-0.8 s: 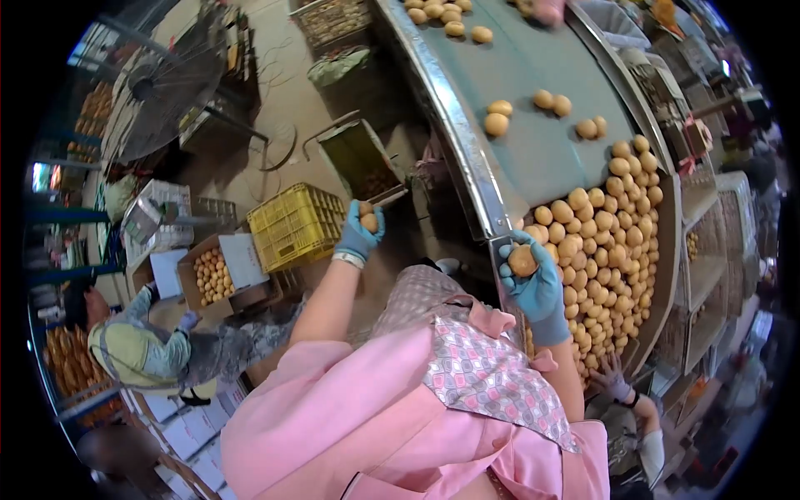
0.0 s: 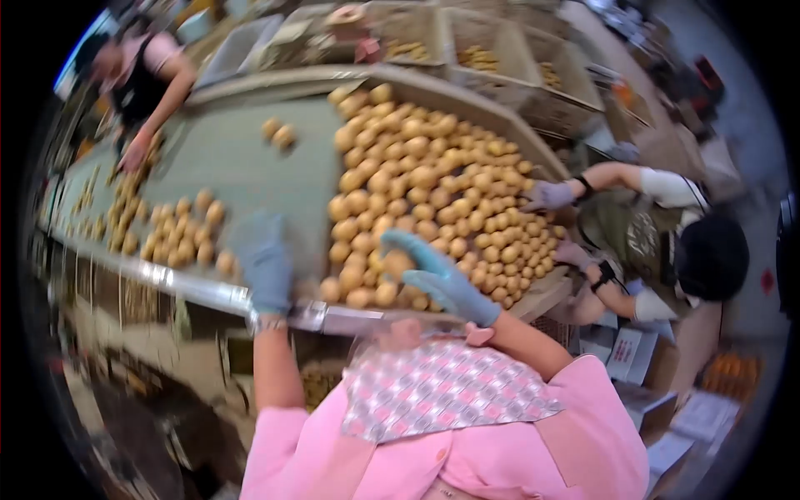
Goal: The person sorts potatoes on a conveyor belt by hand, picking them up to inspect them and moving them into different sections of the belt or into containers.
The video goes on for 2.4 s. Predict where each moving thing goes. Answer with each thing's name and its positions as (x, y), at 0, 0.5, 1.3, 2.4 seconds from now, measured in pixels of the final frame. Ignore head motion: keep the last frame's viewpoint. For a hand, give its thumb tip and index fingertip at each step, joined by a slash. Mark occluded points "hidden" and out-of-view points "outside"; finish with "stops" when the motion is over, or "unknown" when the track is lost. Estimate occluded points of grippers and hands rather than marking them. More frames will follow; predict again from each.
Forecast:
round tan potato: (398, 262) (426, 233) hidden hidden
left hand: (284, 242)/(281, 218) (342, 212)/(347, 192) (340, 206)/(344, 188) (312, 218)/(308, 196)
right hand: (401, 278)/(392, 235) (424, 220)/(405, 230) (621, 87)/(605, 83) (435, 142)/(436, 126)

